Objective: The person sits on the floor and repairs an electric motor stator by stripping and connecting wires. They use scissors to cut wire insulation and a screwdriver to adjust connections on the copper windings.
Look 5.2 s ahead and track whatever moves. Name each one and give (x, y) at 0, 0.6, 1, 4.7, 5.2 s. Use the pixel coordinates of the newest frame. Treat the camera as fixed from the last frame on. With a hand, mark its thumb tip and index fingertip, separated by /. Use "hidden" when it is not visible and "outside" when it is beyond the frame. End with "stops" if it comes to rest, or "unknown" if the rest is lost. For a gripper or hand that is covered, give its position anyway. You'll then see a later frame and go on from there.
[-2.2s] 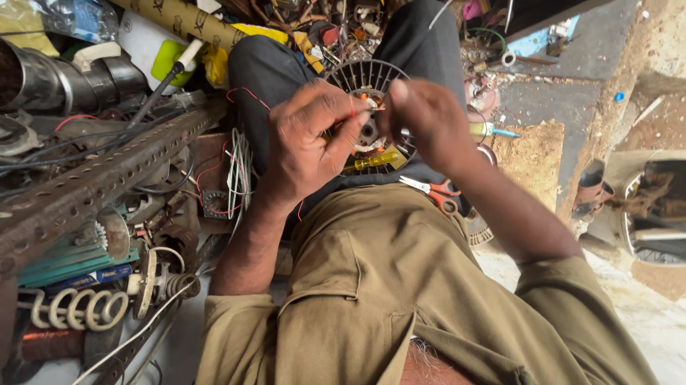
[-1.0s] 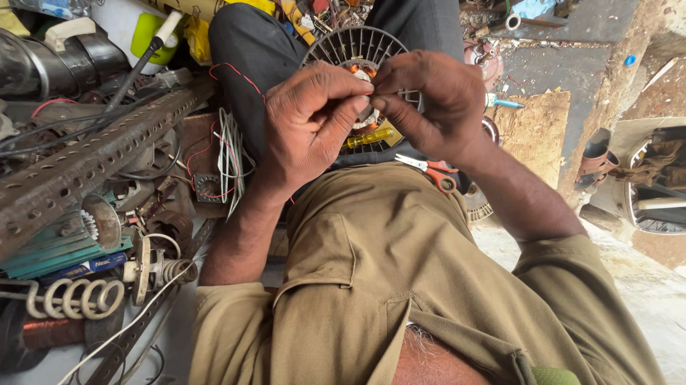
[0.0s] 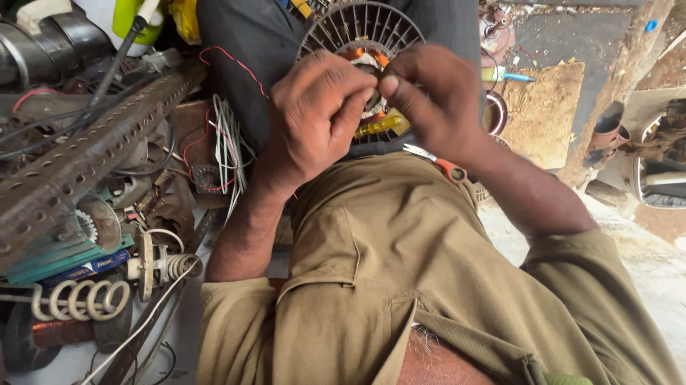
left hand: (368, 85)/(365, 79) (367, 88)/(364, 83) (329, 108)/(332, 91) unknown
right hand: (378, 85)/(388, 73) (392, 95)/(401, 79) (404, 70)/(408, 63) unknown

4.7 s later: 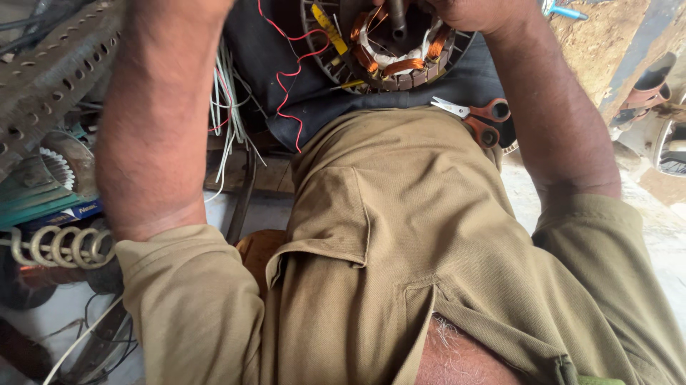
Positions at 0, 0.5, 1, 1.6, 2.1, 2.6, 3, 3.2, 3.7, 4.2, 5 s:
motor stator with copper windings: hidden hidden (401, 5) (391, 19) (384, 29) (378, 27) (380, 24) (382, 24) (391, 29) (392, 33) (387, 8)
yellow screwdriver: (354, 83) (354, 83) (354, 83) (307, 143) (360, 72) (357, 65) (367, 52) (371, 44) (334, 59) (335, 54) (332, 46)

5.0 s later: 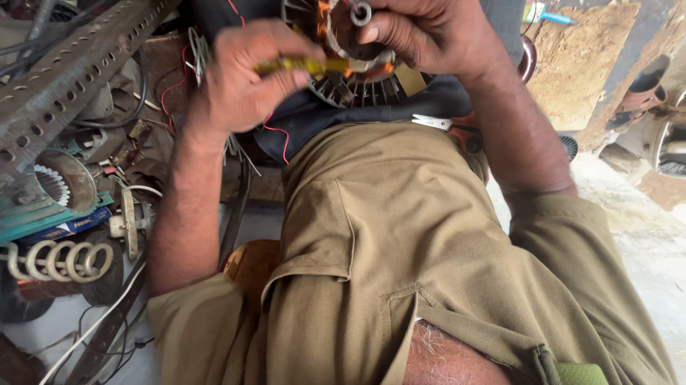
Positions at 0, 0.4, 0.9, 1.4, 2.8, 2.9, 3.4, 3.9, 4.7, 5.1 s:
motor stator with copper windings: (359, 32) (362, 39) (386, 18) (376, 26) (370, 37) (370, 43) (369, 42) (367, 45) (374, 42) (372, 25)
yellow screwdriver: (311, 66) (360, 115) (356, 88) stops
red and grey lead wires: hidden (331, 70) (340, 65) (341, 100) (367, 68) (367, 72) (370, 65) (370, 62) (375, 61) (377, 62)
left hand: (305, 73)/(311, 61) (338, 113)/(344, 103) (368, 67)/(362, 43) (374, 73)/(369, 65) (373, 86)/(364, 80) (363, 85)/(357, 77) (379, 73)/(381, 57) (382, 75)/(377, 66) (390, 68)/(384, 57) (388, 67)/(385, 54)
right hand: (370, 30)/(361, 13) (381, 55)/(379, 28) (382, 54)/(384, 39) (366, 67)/(382, 50) (378, 83)/(386, 65) (392, 76)/(395, 65) (383, 82)/(396, 76) (420, 57)/(421, 46) (416, 58)/(404, 41) (416, 63)/(410, 51)

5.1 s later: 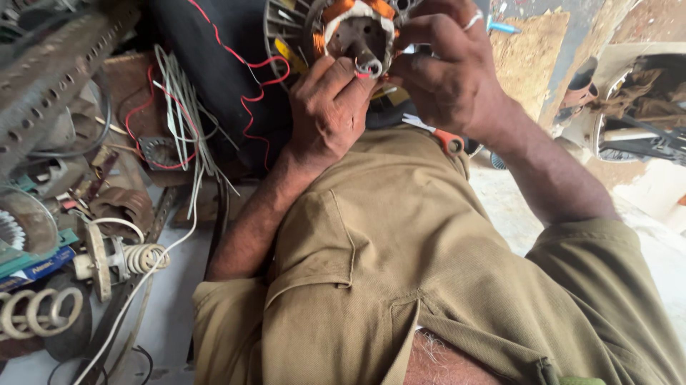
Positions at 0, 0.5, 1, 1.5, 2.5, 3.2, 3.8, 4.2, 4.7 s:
orange-handled scissors: (437, 134) (434, 122) (434, 125) (476, 146) (192, 139) (185, 139) (203, 136) (188, 129) (190, 133)
red and grey lead wires: (363, 73) (347, 69) stops
bundle of white insulation sleeving: (180, 107) (184, 114) (186, 118) (181, 104) (161, 72) (149, 74) (139, 72) (140, 77) (152, 73)
short white sleeve piece: hidden hidden hidden hidden hidden hidden (98, 127) (70, 127) (118, 114)
right hand: (404, 73)/(401, 61) (444, 121)/(436, 109) (439, 140)/(430, 107) (477, 166)/(459, 120) (234, 168)/(181, 143) (226, 177)/(171, 148) (238, 168)/(193, 155) (220, 158)/(174, 138) (219, 167)/(177, 144)

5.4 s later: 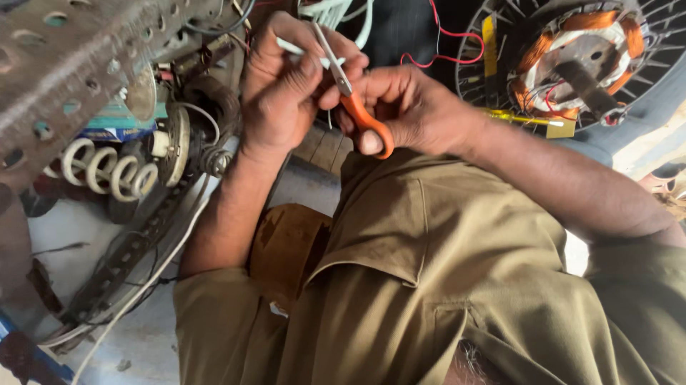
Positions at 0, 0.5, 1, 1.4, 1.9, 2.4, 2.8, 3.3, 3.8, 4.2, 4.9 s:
orange-handled scissors: (350, 98) (353, 75) (345, 85) (335, 92) (523, 174) (522, 161) (565, 174) stops
red and grey lead wires: (550, 98) (550, 98) (550, 98) (550, 98) (550, 98) (550, 98) (550, 98) (550, 98) (542, 118) (538, 117) (544, 114)
bundle of white insulation sleeving: (338, 13) (325, 13) (348, 11) (342, 16) (317, 8) stops
short white sleeve piece: (295, 49) (254, 23) (289, 44) (283, 51) (271, 91) (467, 108) (473, 104) (537, 128) (598, 150) (556, 143) (555, 133)
left hand: (303, 55)/(305, 48) (278, 38)/(276, 18) (312, 52)/(310, 47) (304, 61)/(301, 52) (283, 89)/(275, 80) (466, 111)/(468, 101) (487, 116)/(494, 108) (502, 198)/(513, 179) (537, 151)/(550, 130) (537, 129)/(559, 122) (550, 128)/(563, 116)
right hand: (368, 157)/(331, 113) (368, 122)/(333, 81) (354, 131)/(325, 93) (335, 139)/(314, 113) (539, 195)/(541, 167) (540, 192)/(534, 173) (535, 199)/(554, 176) (527, 210)/(538, 203) (572, 154)/(586, 149) (553, 139)/(559, 134) (556, 132)/(571, 127)

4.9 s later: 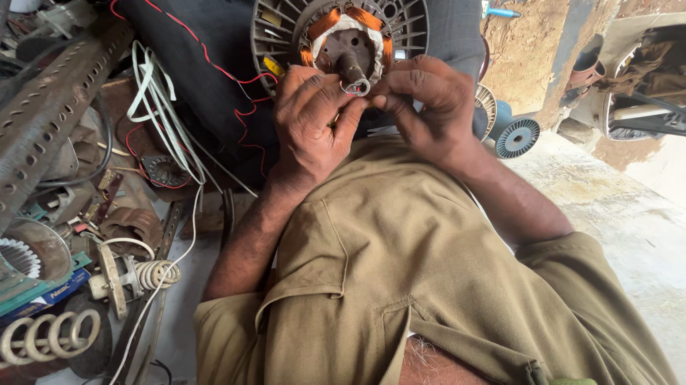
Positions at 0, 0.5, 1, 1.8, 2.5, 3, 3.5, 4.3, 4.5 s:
motor stator with copper windings: (346, 49) (346, 49) (347, 56) (354, 37) (350, 47) (353, 46) (351, 48) (357, 45) (365, 47)
red and grey lead wires: (353, 91) (361, 91) (368, 84) (381, 74) (355, 85) (356, 88) (366, 97) (374, 81) (382, 73)
short white sleeve piece: (375, 98) (390, 79) hidden hidden (384, 80) hidden hidden hidden hidden
left hand: (370, 97)/(363, 85) (364, 93)/(361, 86) (371, 94)/(366, 82) (367, 83)/(365, 69) (359, 86)/(361, 77) (365, 84)/(369, 74) (371, 92)/(376, 81) (375, 86)/(370, 62) (371, 78)/(371, 63)
right hand: (377, 98)/(381, 88) (399, 73)/(400, 65) (404, 77)/(408, 72) (398, 74)/(401, 69) (387, 90)/(399, 78) (382, 103)/(392, 94) (415, 88)/(417, 69) (400, 67)/(402, 54) (402, 74)/(407, 59)

